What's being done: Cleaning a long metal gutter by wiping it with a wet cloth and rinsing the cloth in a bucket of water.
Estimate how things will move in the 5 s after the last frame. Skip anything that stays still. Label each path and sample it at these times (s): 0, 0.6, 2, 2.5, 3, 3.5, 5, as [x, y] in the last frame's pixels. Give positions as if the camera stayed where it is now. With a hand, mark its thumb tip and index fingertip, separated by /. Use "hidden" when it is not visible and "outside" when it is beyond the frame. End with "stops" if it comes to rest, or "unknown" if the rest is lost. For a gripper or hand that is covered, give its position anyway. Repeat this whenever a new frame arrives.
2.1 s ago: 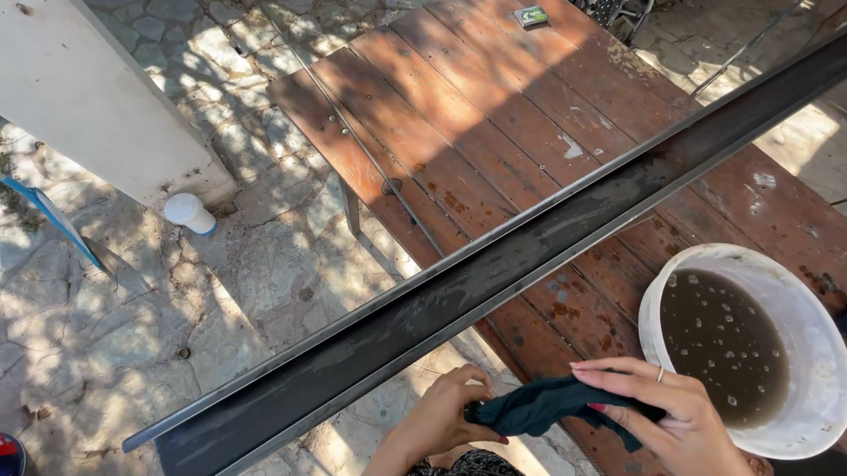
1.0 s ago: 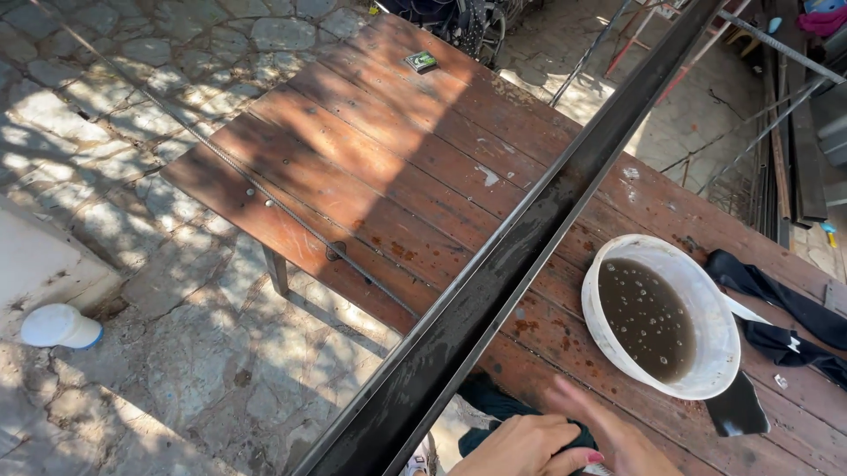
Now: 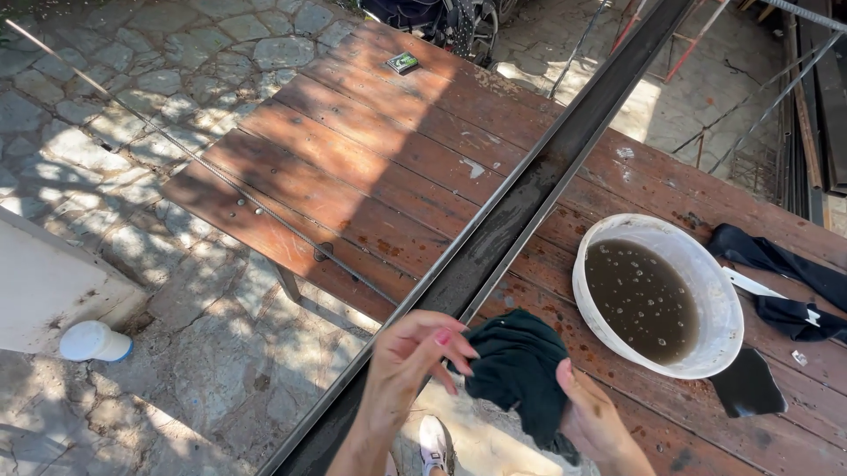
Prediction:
dark green cloth: [519, 370] [525, 357] [561, 379] [483, 324] [433, 385] [373, 452] [443, 402]
left hand: [450, 333]/[464, 329] [540, 391]/[536, 386] [507, 441]/[490, 429] [434, 421]/[414, 446] outside/[317, 472] outside [408, 410]/[401, 368]

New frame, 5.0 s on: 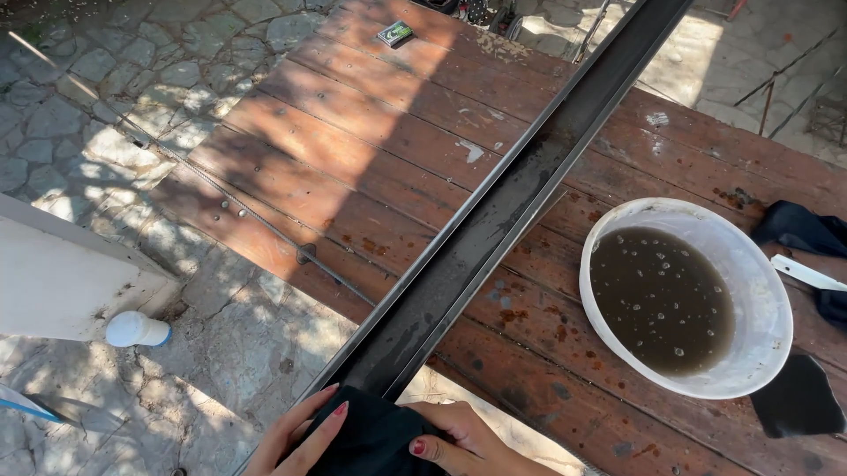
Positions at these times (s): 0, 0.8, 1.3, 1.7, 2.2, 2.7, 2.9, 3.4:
dark green cloth: [368, 436] [333, 359] [434, 370] [547, 361] [556, 429] [598, 424] [578, 430] [399, 378]
black sandpaper sheet: [798, 399] [798, 399] [798, 399] [798, 399] [804, 402] [734, 280] [662, 307] [693, 281]
left hand: [337, 440]/[342, 389] [319, 365]/[339, 316] [407, 321]/[415, 321] [515, 377]/[535, 332] [542, 466]/[562, 414] [594, 447]/[606, 404] [573, 446]/[577, 406] [364, 384]/[329, 365]
right hand: [408, 434]/[378, 417] [376, 395]/[339, 380] [598, 350]/[585, 323] [799, 401]/[836, 445] [809, 382]/outside [706, 319]/[710, 302] [651, 319]/[671, 280] [692, 266]/[701, 288]

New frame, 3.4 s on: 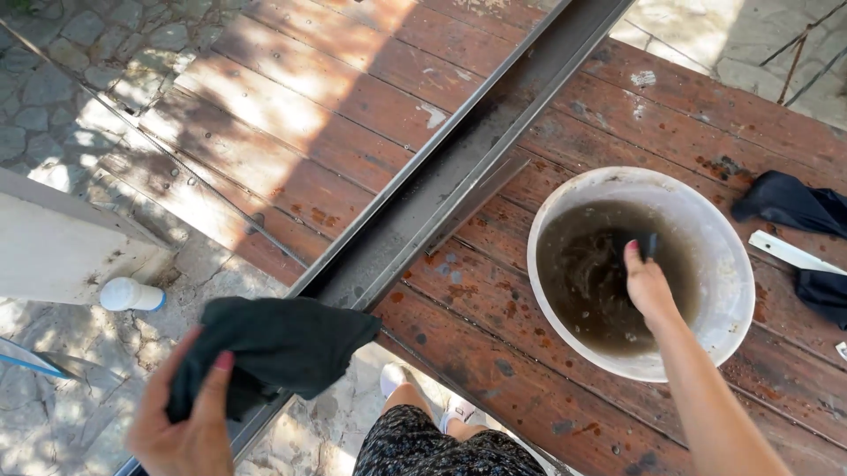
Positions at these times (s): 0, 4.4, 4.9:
black sandpaper sheet: [638, 254] [480, 107] [442, 156]
right hand: [633, 237]/[651, 261] [487, 65]/[479, 102] [465, 138]/[466, 147]

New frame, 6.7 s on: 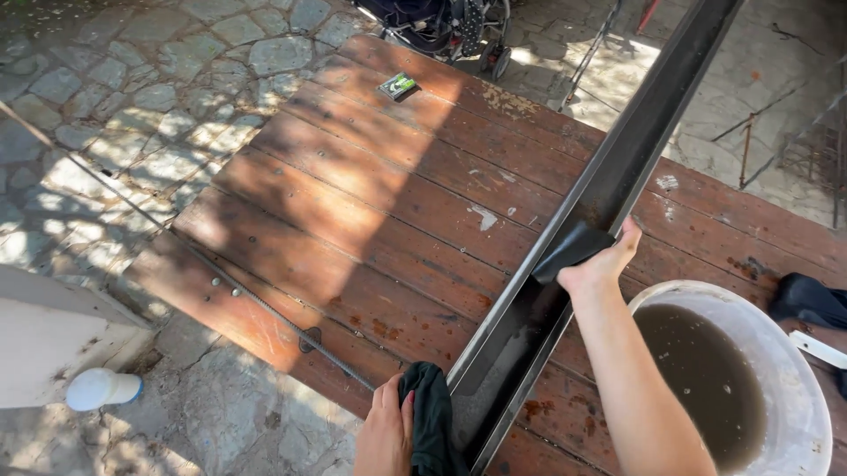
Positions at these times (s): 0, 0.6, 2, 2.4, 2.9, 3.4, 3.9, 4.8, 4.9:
dark green cloth: [429, 420] [431, 425] [414, 387] [420, 402] [420, 398] [430, 409] [430, 425] [428, 414] [428, 405]
black sandpaper sheet: [572, 251] [557, 289] [597, 211] [611, 187] [569, 244] [556, 278] [523, 338] [559, 270] [563, 263]
right hand: [624, 218]/[591, 214] [607, 235]/[579, 247] [635, 150]/[612, 171] [658, 129]/[629, 141] [590, 172]/[573, 205] [571, 192]/[569, 206] [544, 238]/[545, 236] [598, 179]/[601, 181] [589, 172]/[591, 174]

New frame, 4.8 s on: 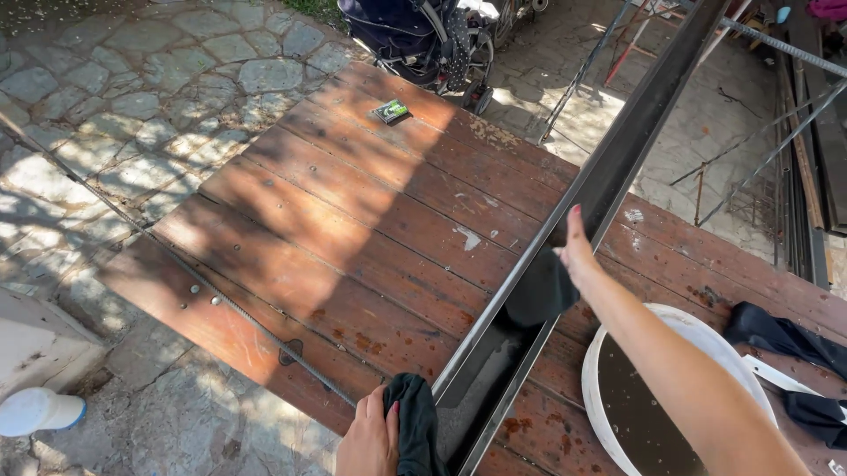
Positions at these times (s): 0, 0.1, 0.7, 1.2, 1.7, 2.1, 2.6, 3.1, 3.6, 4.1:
dark green cloth: [413, 424] [413, 415] [408, 410] [413, 427] [421, 435] [436, 451] [456, 458] stops
black sandpaper sheet: [541, 288] [545, 281] [587, 226] [672, 273] [671, 406] [734, 379] [732, 374] [514, 352] [501, 370] [510, 350]
left hand: [398, 402]/[389, 390] [401, 399]/[392, 387] [391, 400]/[383, 390] [382, 399]/[370, 390] [384, 396]/[374, 390] [393, 399]/[379, 387] [391, 422]/[376, 399] [492, 347]/[511, 331] [471, 367]/[500, 368] [488, 340]/[507, 346]
right hand: [579, 204]/[580, 209] [571, 198]/[571, 202] [593, 189]/[623, 185] [705, 259]/[698, 247] [641, 422]/[630, 389] [756, 372]/[753, 351] [744, 359]/[728, 354] [517, 401]/[500, 401] [617, 470]/[637, 427] outside/[679, 475]

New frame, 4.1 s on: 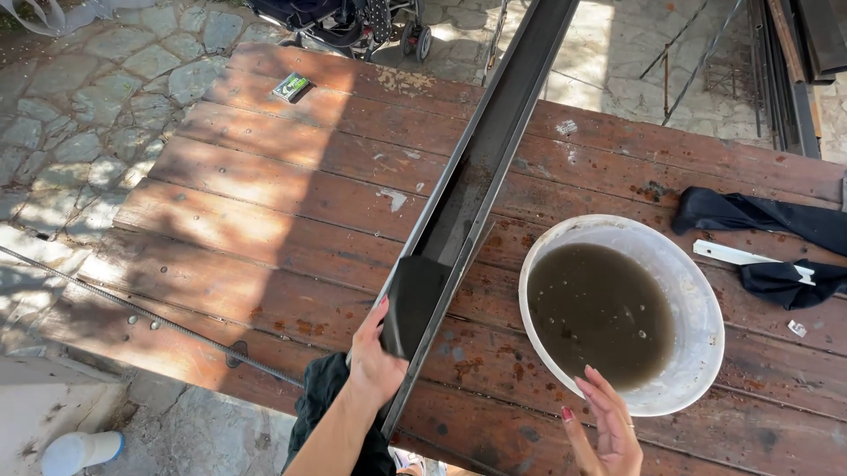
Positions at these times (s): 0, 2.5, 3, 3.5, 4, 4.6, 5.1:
black sandpaper sheet: [414, 305] [491, 146] [449, 238] [447, 256] [420, 305] [460, 215] [475, 176]
left hand: [387, 302]/[414, 301] [477, 136]/[489, 146] [429, 236]/[447, 241] [426, 252]/[442, 252] [410, 365]/[400, 303] [445, 224]/[428, 228] [465, 176]/[469, 178]

